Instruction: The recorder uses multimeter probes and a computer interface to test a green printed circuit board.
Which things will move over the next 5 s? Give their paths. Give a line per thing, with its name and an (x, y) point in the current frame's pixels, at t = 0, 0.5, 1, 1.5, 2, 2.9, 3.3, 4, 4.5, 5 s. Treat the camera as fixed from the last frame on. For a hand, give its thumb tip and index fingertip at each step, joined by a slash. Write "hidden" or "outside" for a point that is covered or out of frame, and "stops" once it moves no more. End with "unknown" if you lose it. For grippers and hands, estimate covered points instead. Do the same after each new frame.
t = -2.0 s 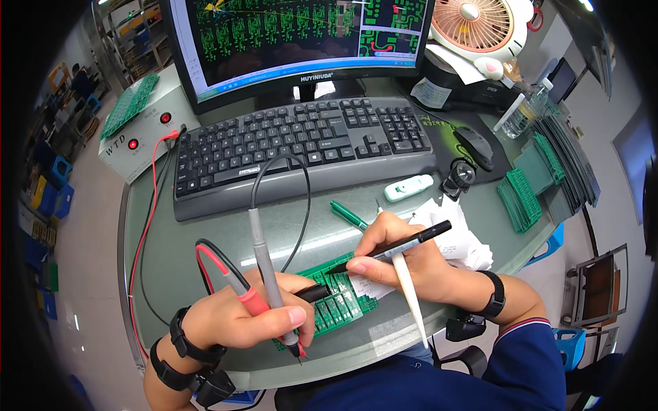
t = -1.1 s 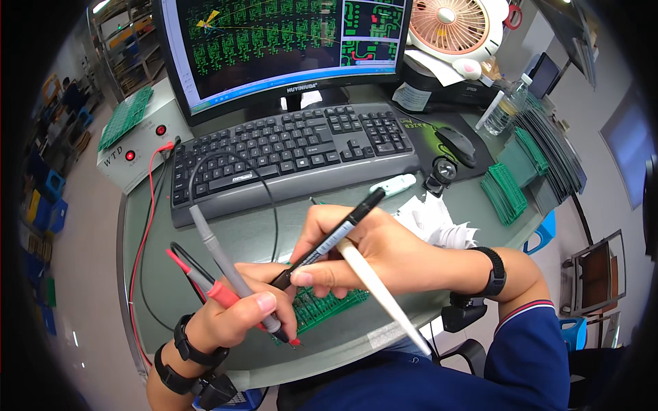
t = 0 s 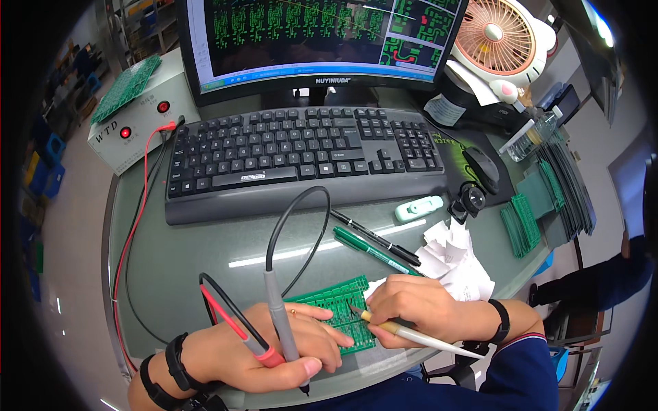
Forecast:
white craft knife: (416, 336) (421, 341) (428, 337) (379, 327) (540, 233) (475, 222) (504, 177) (428, 152) (437, 155) (454, 159)
red test probe: (272, 361) (278, 358) (279, 363) (213, 296) (194, 262) (304, 311) (303, 314) (303, 309) (303, 305) (310, 306)
grey test probe: (284, 331) (286, 325) (287, 328) (181, 254) (168, 234) (282, 275) (281, 281) (280, 276) (280, 272) (292, 270)
green circuit board: (331, 320) (331, 320) (331, 320) (326, 320) (530, 200) (525, 218) stops
green circuit board: hidden hidden hidden hidden (319, 314) (329, 317) (331, 321) (330, 320) (332, 318) (327, 324)
left hand: (317, 366)/(331, 370) (319, 361)/(337, 367) (317, 362)/(336, 367) (186, 248)/(265, 300) (171, 212)/(210, 245) (346, 314)/(339, 297) (344, 318)/(337, 300) (339, 313)/(330, 296) (339, 310)/(332, 293) (345, 312)/(340, 295)
right hand: (374, 327)/(381, 321) (378, 331)/(386, 325) (383, 324)/(391, 323) (355, 347)/(356, 307) (522, 223)/(537, 215) (433, 222)/(439, 190) (459, 157)/(457, 148) (408, 131)/(413, 131) (418, 135)/(420, 135) (436, 141)/(437, 145)

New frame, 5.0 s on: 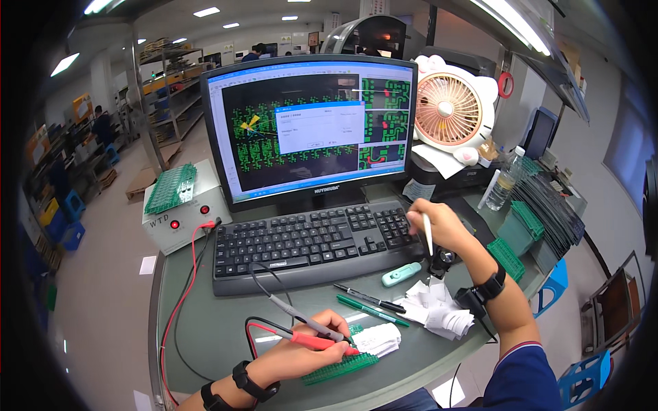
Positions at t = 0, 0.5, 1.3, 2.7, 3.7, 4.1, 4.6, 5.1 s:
white craft knife: (428, 230) (446, 235) (453, 242) (466, 337) (315, 358) (409, 319) (408, 335) (401, 338)
red test probe: (323, 344) (279, 300) (279, 302) (278, 341) (279, 356) (288, 357) (286, 353) (284, 354)
grey test probe: (309, 321) (262, 280) (266, 283) (269, 317) (271, 328) (386, 311) (391, 325) (389, 330)
left hand: (347, 347)/(344, 337) (281, 282)/(298, 288) (281, 282)/(308, 293) (272, 310)/(308, 340) (303, 349)/(308, 353) (306, 348)/(308, 358) (300, 346)/(310, 351) (300, 347)/(308, 355)
right hand: (410, 220)/(413, 222) (429, 220)/(430, 221) (426, 233)/(425, 229) (444, 337)/(444, 320) (285, 346)/(295, 325) (358, 323)/(380, 312) (361, 347)/(372, 336) (362, 350)/(371, 337)

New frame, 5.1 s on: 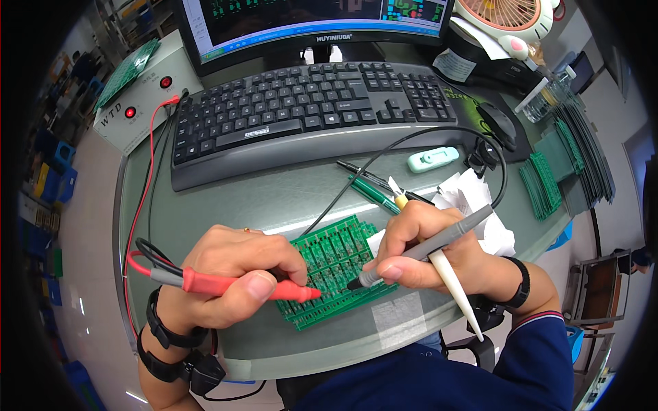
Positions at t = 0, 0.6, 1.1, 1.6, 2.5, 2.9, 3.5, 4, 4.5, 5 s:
white craft knife: (442, 264) (442, 274) (442, 276) (441, 277) (338, 157) (332, 202) (410, 277) (453, 297) (445, 313) (436, 325)
red test probe: (250, 288) (250, 294) (252, 303) (253, 307) (128, 196) (151, 233) (194, 276) (243, 334) stops
grey test probe: (424, 249) (430, 265) (432, 268) (431, 270) (107, 166) (117, 198) (160, 222) (241, 289) (238, 281) (241, 280)
green circuit board: (329, 267) (329, 267) (329, 267) (329, 267) (220, 204) (257, 188) (335, 280) (335, 271) stops
left hand: (274, 280)/(292, 283) (288, 285)/(276, 267) (296, 292)/(282, 275) (299, 292)/(284, 279) (118, 153)/(147, 175) (125, 181)/(165, 206) (176, 230)/(242, 268) (280, 340)/(310, 349) stops
right hand: (378, 280)/(393, 256) (375, 293)/(394, 274) (374, 297)/(394, 276) (372, 299)/(395, 278) (308, 144)/(310, 133) (240, 271)/(227, 140) (372, 315)/(360, 256) (399, 305)/(381, 290) (376, 316)/(387, 304) (370, 316)/(391, 306)

